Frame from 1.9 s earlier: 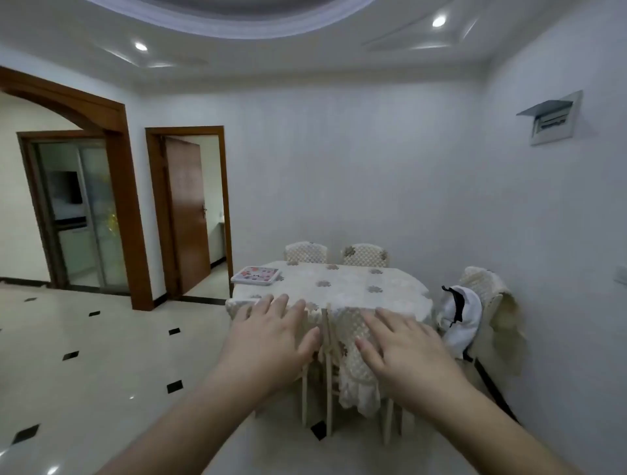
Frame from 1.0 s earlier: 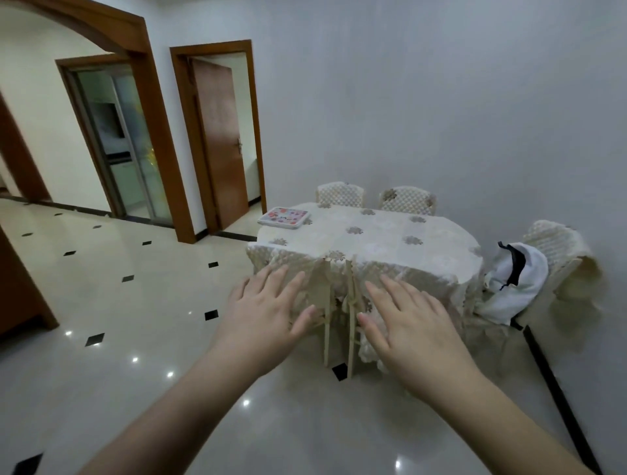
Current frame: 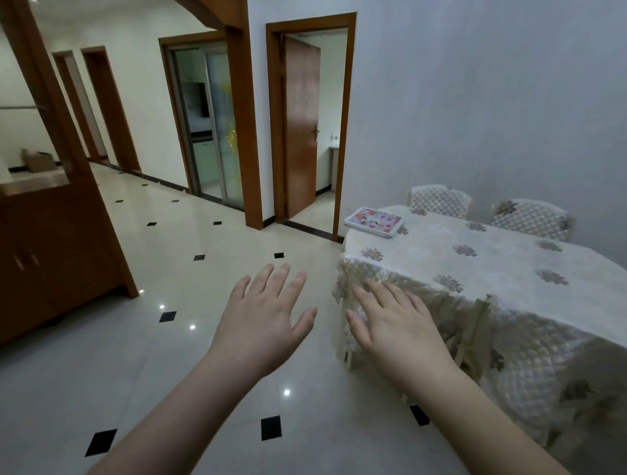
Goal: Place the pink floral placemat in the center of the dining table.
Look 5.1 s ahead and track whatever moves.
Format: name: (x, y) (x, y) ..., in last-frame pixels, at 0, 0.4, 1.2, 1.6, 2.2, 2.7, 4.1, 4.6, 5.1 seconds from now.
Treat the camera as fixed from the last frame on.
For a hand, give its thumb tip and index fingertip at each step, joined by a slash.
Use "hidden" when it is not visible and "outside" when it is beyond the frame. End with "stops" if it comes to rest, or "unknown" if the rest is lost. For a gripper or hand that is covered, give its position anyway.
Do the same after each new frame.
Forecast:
left hand: (314, 306)/(307, 260) (335, 246)/(325, 226) (272, 210)/(270, 198) (266, 199)/(264, 190) (295, 182)/(295, 177) (298, 176)/(301, 171) (359, 192)/(363, 192) (364, 199)/(372, 199) (366, 200)/(371, 207)
right hand: (354, 311)/(351, 274) (359, 255)/(362, 248) (282, 210)/(288, 206) (278, 200)/(284, 194) (306, 190)/(312, 193) (307, 181)/(313, 176) (359, 199)/(365, 204) (363, 202)/(373, 205) (363, 209)/(373, 214)

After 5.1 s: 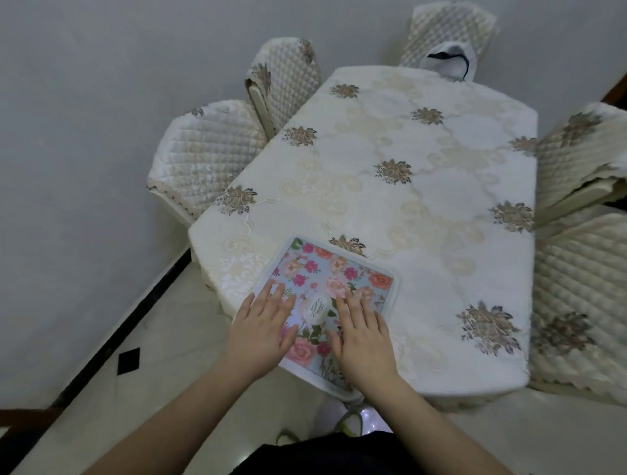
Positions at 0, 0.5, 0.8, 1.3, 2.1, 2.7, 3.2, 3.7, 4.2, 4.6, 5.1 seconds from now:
blue placemat with pink flowers: (317, 309) (317, 309) (317, 309) (317, 309) (313, 307) (328, 297) (400, 334) outside outside outside outside
left hand: (296, 319)/(287, 304) (294, 319)/(292, 299) (276, 320)/(280, 302) (280, 304)/(282, 282) (265, 266)/(272, 272) (278, 257)/(277, 248) (345, 275)/(344, 259) (494, 383)/(481, 351) (607, 427)/(603, 406) outside outside
right hand: (335, 332)/(343, 304) (334, 339)/(346, 317) (323, 340)/(342, 316) (329, 338)/(359, 315) (368, 321)/(389, 313) (387, 325)/(388, 317) (476, 404)/(478, 389) outside outside outside outside

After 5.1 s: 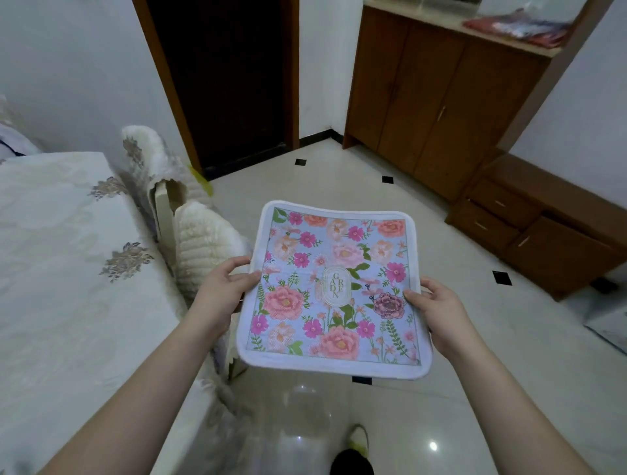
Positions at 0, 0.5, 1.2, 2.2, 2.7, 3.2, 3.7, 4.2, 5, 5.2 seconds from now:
blue placemat with pink flowers: (335, 285) (345, 230) (274, 179) (155, 212) (99, 298) (112, 332) (112, 343) stops
left hand: (261, 273)/(256, 261) (284, 225)/(276, 218) (221, 187)/(213, 186) (128, 261)/(116, 273) (86, 361)/(80, 382) (123, 394)/(121, 406) (123, 405)/(118, 428) (119, 400)/(100, 436) (90, 385)/(53, 419) (90, 400)/(56, 440)
right hand: (405, 292)/(402, 282) (400, 224)/(396, 219) (316, 164)/(312, 162) (164, 174)/(158, 178) (88, 250)/(85, 254) (89, 289)/(87, 295) (88, 298)/(85, 302) (93, 301)/(74, 303) (67, 342)/(32, 347) (64, 328)/(35, 329)

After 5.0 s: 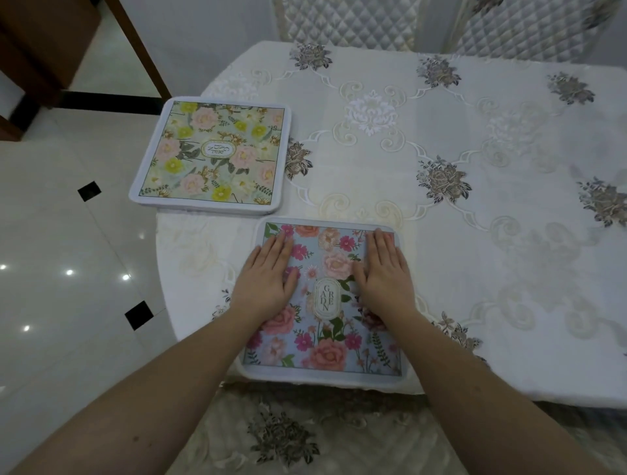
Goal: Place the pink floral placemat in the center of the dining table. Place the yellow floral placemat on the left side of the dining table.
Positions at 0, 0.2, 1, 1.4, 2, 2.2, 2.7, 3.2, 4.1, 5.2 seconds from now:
left hand: (295, 269)/(288, 238) (277, 266)/(266, 237) (279, 333)/(273, 295) (258, 337)/(254, 296) (198, 439)/(214, 343) (169, 459)/(184, 372) outside outside (26, 206)/(55, 184) (140, 119)/(167, 115)
right hand: (359, 261)/(374, 234) (376, 263)/(394, 239) (359, 329)/(374, 297) (351, 334)/(368, 303) (300, 417)/(314, 357) (264, 461)/(280, 389) (60, 457)/(96, 374) outside (31, 206)/(100, 171) (155, 144)/(192, 145)

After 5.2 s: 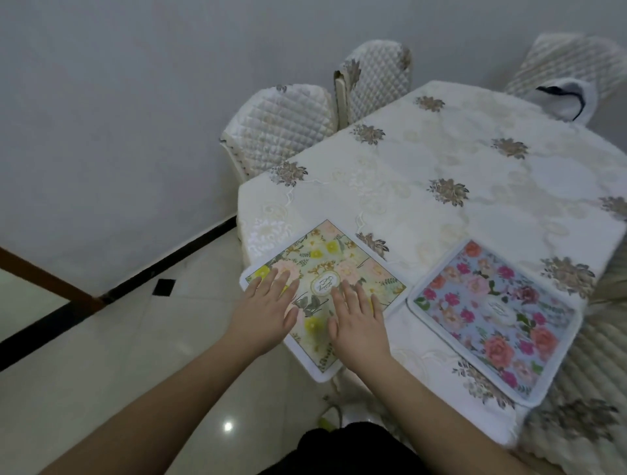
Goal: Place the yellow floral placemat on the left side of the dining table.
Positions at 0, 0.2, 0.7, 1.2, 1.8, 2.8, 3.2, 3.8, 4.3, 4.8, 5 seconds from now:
yellow floral placemat: (324, 283) (324, 283) (324, 283) (324, 283) (324, 283) (321, 280) (317, 266) (246, 211) (158, 163) (196, 143) (214, 126)
left hand: (294, 308)/(290, 289) (297, 291)/(294, 275) (293, 270)/(302, 257) (289, 279)/(304, 266) (290, 267)/(305, 251) (283, 249)/(289, 241) (275, 231)/(277, 228) (200, 187)/(201, 188) (115, 148)/(117, 150) (159, 126)/(161, 126) (177, 109)/(180, 109)
right hand: (332, 315)/(336, 293) (330, 302)/(335, 278) (317, 294)/(337, 286) (310, 307)/(334, 301) (336, 310)/(369, 308) (354, 320)/(365, 308) (359, 300)/(360, 296) (289, 236)/(290, 231) (191, 175)/(191, 175) (228, 157)/(226, 154) (245, 141)/(241, 135)

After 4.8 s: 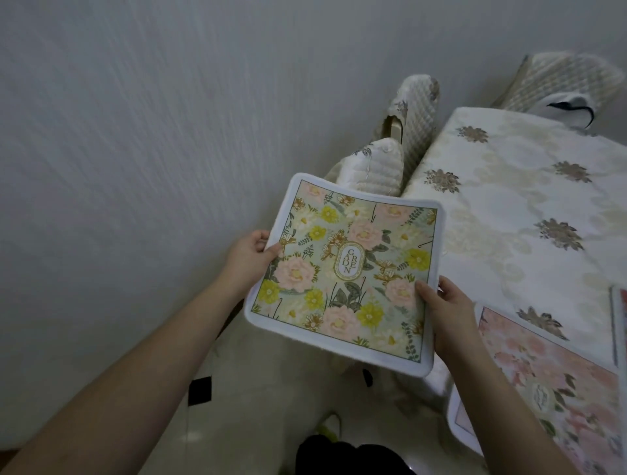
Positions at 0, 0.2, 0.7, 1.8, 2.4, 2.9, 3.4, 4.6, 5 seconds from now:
yellow floral placemat: (349, 261) (358, 232) (372, 190) (440, 201) (444, 233) (440, 231) (431, 236) (440, 245) (438, 247)
left hand: (280, 245)/(278, 242) (293, 214)/(291, 211) (318, 163)/(317, 163) (423, 152)/(424, 154) (453, 192)/(453, 192) (458, 193)/(456, 197) (453, 195)/(448, 201) (452, 211)/(459, 209) (449, 212)/(458, 210)
right hand: (420, 281)/(415, 276) (423, 250)/(419, 244) (428, 211)/(424, 205) (459, 244)/(464, 239) (436, 269)/(443, 266) (425, 260)/(429, 260) (415, 270)/(417, 273) (424, 274)/(426, 284) (420, 275)/(424, 286)

